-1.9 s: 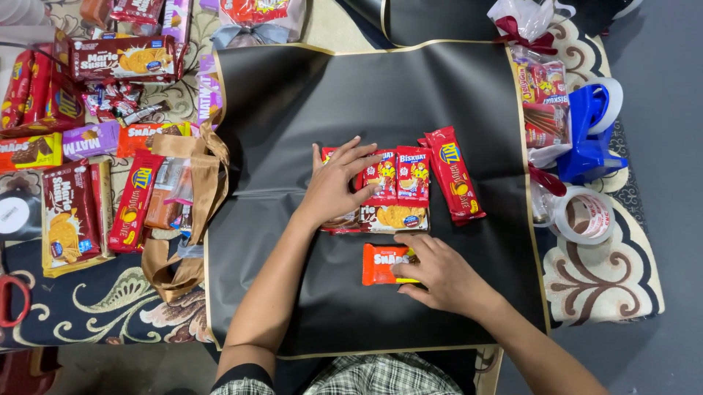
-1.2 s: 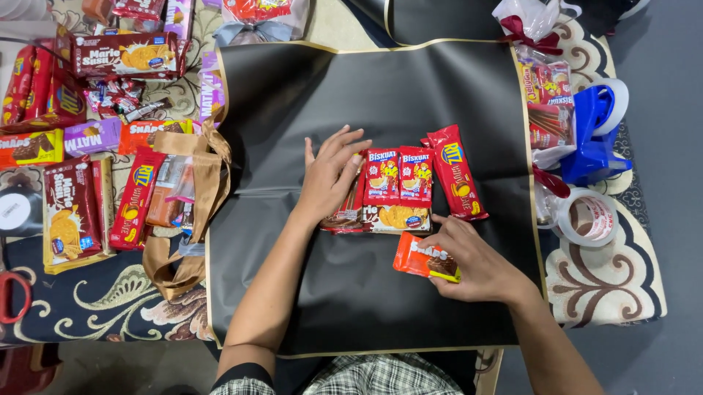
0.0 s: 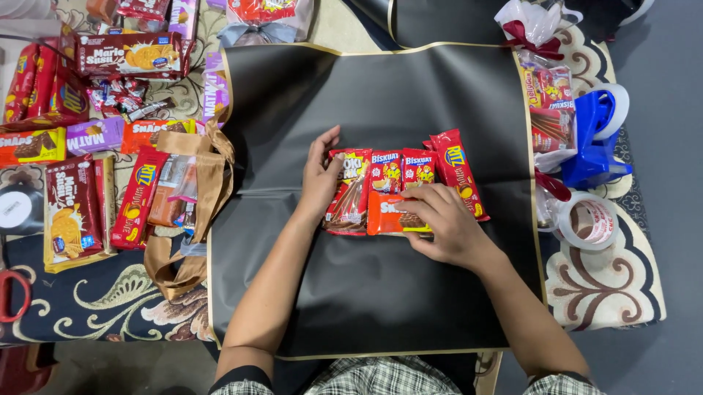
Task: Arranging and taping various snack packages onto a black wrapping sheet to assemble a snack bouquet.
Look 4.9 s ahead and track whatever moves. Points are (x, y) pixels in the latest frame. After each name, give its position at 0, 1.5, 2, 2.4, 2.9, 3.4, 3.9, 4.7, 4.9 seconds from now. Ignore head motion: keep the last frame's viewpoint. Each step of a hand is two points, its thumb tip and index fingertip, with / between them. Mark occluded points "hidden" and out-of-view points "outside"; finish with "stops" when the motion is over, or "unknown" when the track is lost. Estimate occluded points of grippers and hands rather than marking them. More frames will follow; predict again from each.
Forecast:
left hand: (342, 159)/(337, 127) (352, 169)/(347, 135) (354, 168)/(346, 134) (310, 141)/(313, 123) (303, 195)/(307, 174) (313, 196)/(319, 175) (324, 197)/(326, 175) (343, 204)/(327, 173) (351, 204)/(326, 171)
right hand: (406, 232)/(398, 208) (397, 230)/(393, 203) (393, 231)/(391, 203) (447, 194)/(444, 166) (453, 216)/(443, 187) (438, 203)/(439, 171) (438, 200)/(434, 169) (390, 233)/(403, 189) (389, 225)/(407, 172)

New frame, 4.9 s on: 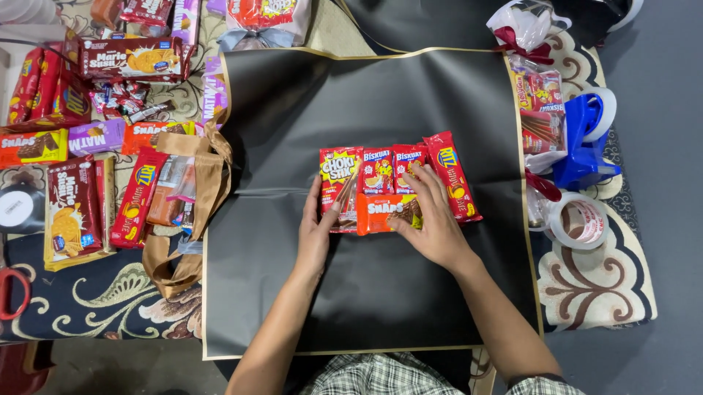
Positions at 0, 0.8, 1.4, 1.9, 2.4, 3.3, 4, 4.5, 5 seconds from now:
pink and blue JellyGum packet: hidden hidden hidden hidden hidden hidden (193, 211) (237, 175) (386, 238)
gold satin ribbon: (204, 202) (204, 202) (204, 202) (204, 202) (204, 202) (221, 203) (235, 208) (230, 215) (244, 214)
left hand: (348, 206)/(324, 174) (364, 224)/(334, 181) (364, 223)/(334, 181) (365, 223)/(335, 178) (356, 217)/(323, 175) (239, 182)/(207, 168) (204, 216)/(193, 210) (229, 187)/(229, 187) (369, 243)/(365, 242)
right hand: (385, 227)/(403, 176) (381, 218)/(394, 175) (373, 220)/(381, 181) (389, 206)/(400, 173) (399, 200)/(407, 171) (412, 190)/(412, 180) (408, 192)/(408, 185) (407, 208)/(407, 199) (376, 236)/(370, 213)

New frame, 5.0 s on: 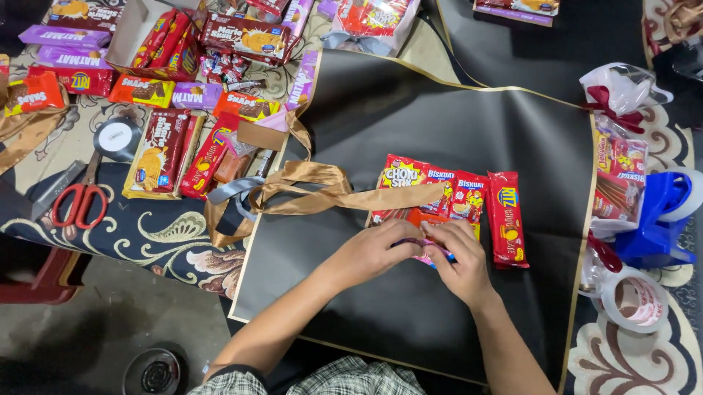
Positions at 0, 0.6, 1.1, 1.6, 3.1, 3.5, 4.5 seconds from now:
pink and blue JellyGum packet: (434, 252) (482, 222) (480, 221) (472, 225) (480, 222) (477, 224) (474, 227)
gold satin ribbon: (310, 192) (304, 190) (253, 161) (225, 172) (240, 186) stops
clear pink-topped candy packet: (243, 150) (243, 150) hidden hidden (252, 123) (198, 106) (201, 109)
left hand: (417, 252)/(413, 250) (343, 219)/(341, 176) (218, 151)/(203, 116) (309, 140)/(290, 112) (248, 147)/(236, 119) (248, 143)/(222, 117) (215, 147)/(205, 147)
right hand: (424, 247)/(423, 225) (472, 226)/(491, 221) (468, 221)/(484, 206) (464, 224)/(478, 209) (470, 219)/(484, 203) (467, 221)/(481, 206) (464, 223)/(477, 207)

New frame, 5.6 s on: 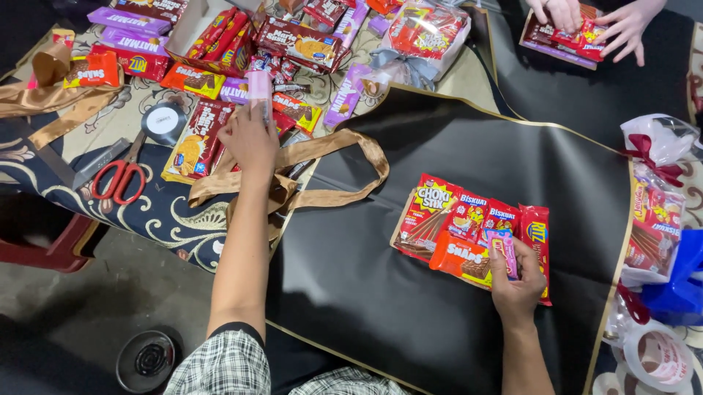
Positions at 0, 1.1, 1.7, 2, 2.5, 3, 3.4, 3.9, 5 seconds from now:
pink and blue JellyGum packet: (503, 256) (506, 255) (534, 253) (548, 254) (513, 244) (475, 234) stops
clear pink-topped candy packet: (259, 97) (265, 104) (287, 109) stops
left hand: (272, 122)/(261, 106) (262, 129)/(277, 120) (388, 157)/(394, 150) (428, 175)/(434, 162) (430, 196)/(438, 173) (441, 213)/(448, 176) (449, 268)/(467, 204) (449, 266)/(470, 204) (425, 181)/(428, 158)
right hand: (494, 251)/(509, 238) (495, 251)/(510, 237) (528, 247)/(537, 242) (552, 247)/(555, 242) (508, 253)/(528, 230) (484, 232)/(482, 226) (483, 235)/(480, 228) (481, 238)/(476, 233) (449, 262)/(455, 226)

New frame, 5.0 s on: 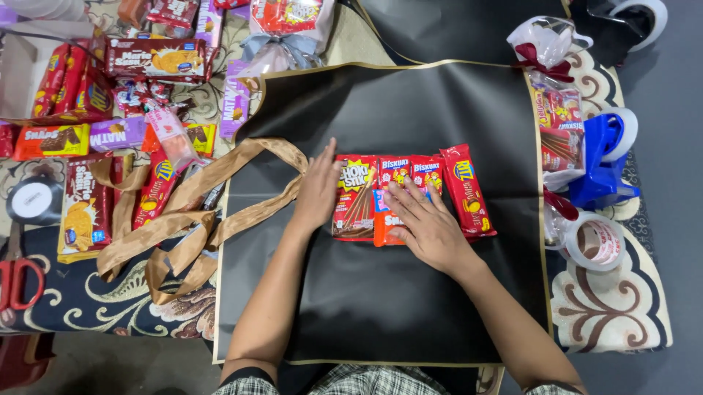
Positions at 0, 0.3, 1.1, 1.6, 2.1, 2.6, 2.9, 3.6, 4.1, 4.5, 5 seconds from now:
left hand: (338, 164)/(335, 138) (356, 178)/(347, 144) (358, 180)/(351, 147) (358, 180)/(352, 147) (353, 174)/(345, 143) (349, 171)/(348, 146) (349, 172)/(348, 147) (342, 168)/(349, 142) stops
right hand: (390, 233)/(383, 197) (391, 232)/(383, 196) (383, 253)/(384, 195) (383, 253)/(385, 195) (428, 236)/(429, 198) (439, 213)/(425, 196) (447, 207)/(434, 197) (491, 176)/(490, 172) (447, 191)/(456, 178) (419, 202)/(417, 186) (428, 200)/(427, 183)

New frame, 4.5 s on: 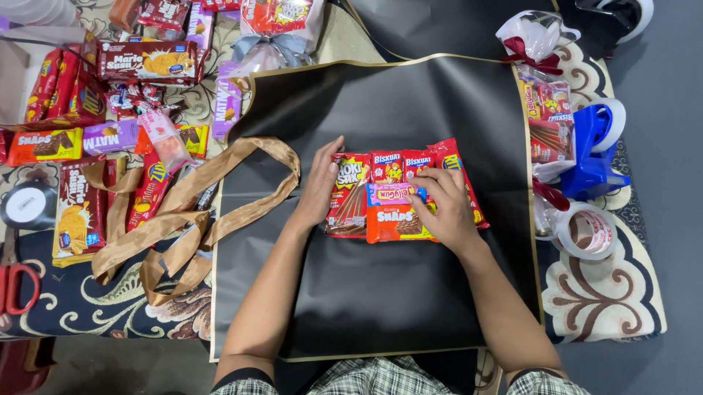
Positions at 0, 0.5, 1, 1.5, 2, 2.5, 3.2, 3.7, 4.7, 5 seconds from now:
pink and blue JellyGum packet: (397, 194) (397, 193) (405, 194) (467, 186) (395, 198) stops
stacked red Ritz packets: (457, 183) (457, 183) (457, 183) (457, 183) (457, 183) (457, 183) (456, 186) (465, 179) (164, 165) (159, 177)
left hand: (334, 163)/(343, 138) (335, 163)/(343, 136) (336, 164)/(346, 138) (335, 163)/(346, 137) (328, 162)/(344, 137) (331, 163)/(346, 138) (331, 163)/(342, 137) (325, 160)/(322, 132) (171, 172)/(124, 150) (313, 226)/(291, 178)
right hand: (411, 196)/(409, 180) (420, 194)/(418, 176) (414, 195)/(418, 190) (457, 175)/(469, 164) (386, 193)/(384, 184) (398, 205)/(399, 189) (469, 181)/(472, 175) (458, 193)/(478, 182) (456, 215)/(463, 201) (428, 232)/(449, 198)

